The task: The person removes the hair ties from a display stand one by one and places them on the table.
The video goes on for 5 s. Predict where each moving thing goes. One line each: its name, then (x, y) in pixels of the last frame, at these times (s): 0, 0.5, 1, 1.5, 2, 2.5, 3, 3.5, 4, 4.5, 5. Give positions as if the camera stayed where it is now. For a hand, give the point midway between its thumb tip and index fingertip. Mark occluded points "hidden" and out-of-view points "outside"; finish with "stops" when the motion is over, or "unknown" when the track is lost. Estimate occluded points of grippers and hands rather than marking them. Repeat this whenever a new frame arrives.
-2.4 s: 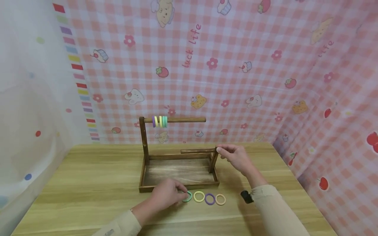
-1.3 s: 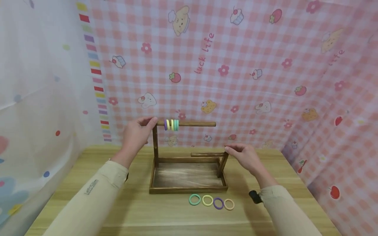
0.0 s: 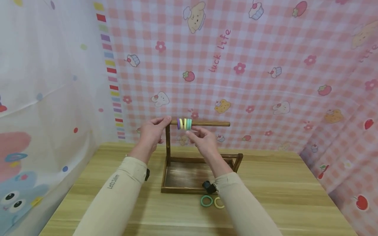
green hair tie: (191, 124) (189, 124) (192, 124) (207, 125) (219, 125) (232, 125) (225, 136) (199, 154) (169, 193) (162, 199) (179, 200)
right hand: (187, 128) (184, 129) (189, 129) (203, 130) (214, 130) (224, 129) (222, 140) (198, 159) (172, 193) (165, 198) (181, 200)

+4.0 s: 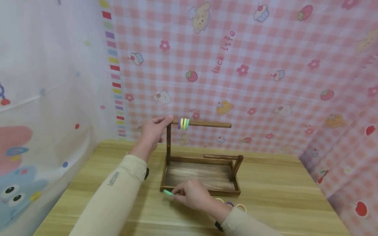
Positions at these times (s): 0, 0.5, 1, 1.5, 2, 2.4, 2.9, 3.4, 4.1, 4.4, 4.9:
green hair tie: (168, 193) (162, 198) (178, 200) (189, 200) (190, 200) stops
green hair tie: (187, 124) (187, 124) (187, 124) (187, 124) (187, 124) (187, 124) (187, 124) (187, 124) (187, 125) (187, 126) (198, 126)
right hand: (171, 193) (164, 197) (180, 200) (190, 202) (190, 202) (192, 201) (189, 140) (184, 131) (182, 130) (183, 131) (193, 130)

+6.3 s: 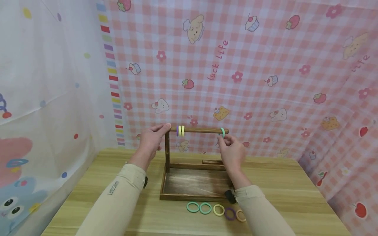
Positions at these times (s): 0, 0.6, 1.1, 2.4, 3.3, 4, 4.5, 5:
green hair tie: (223, 132) (233, 133) (215, 152) (178, 208) stops
right hand: (218, 134) (230, 135) (214, 153) (179, 202) (186, 161) (181, 135) stops

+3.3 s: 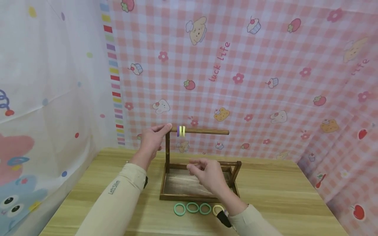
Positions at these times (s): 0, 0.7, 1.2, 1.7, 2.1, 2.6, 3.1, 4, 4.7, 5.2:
yellow hair tie: (184, 131) (184, 131) (184, 131) (184, 131) (184, 131) (184, 131) (188, 132) (212, 133) (232, 134) (216, 150)
right hand: (187, 162) (182, 136) (181, 135) (181, 134) (181, 134) (181, 134) (184, 134) (210, 135) (229, 136) (214, 154)

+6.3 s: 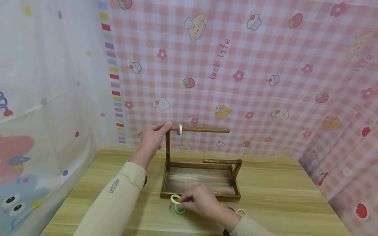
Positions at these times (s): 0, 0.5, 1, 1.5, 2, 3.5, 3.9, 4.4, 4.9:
yellow hair tie: (175, 199) (164, 208) (169, 206) stops
yellow hair tie: (181, 130) (181, 130) (181, 130) (181, 130) (181, 130) (182, 130) (186, 130) (192, 130) (199, 130)
right hand: (178, 201) (167, 208) (172, 204) (177, 189) (186, 143) (179, 134) (183, 134) (189, 133) (195, 133)

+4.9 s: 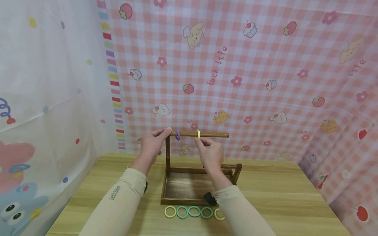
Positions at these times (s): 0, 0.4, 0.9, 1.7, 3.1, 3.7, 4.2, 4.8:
yellow hair tie: (198, 134) (205, 134) (208, 134) (212, 134) (217, 135) (227, 135) (233, 139) (223, 149)
right hand: (195, 137) (200, 137) (203, 137) (207, 137) (213, 137) (222, 138) (229, 140) (221, 150)

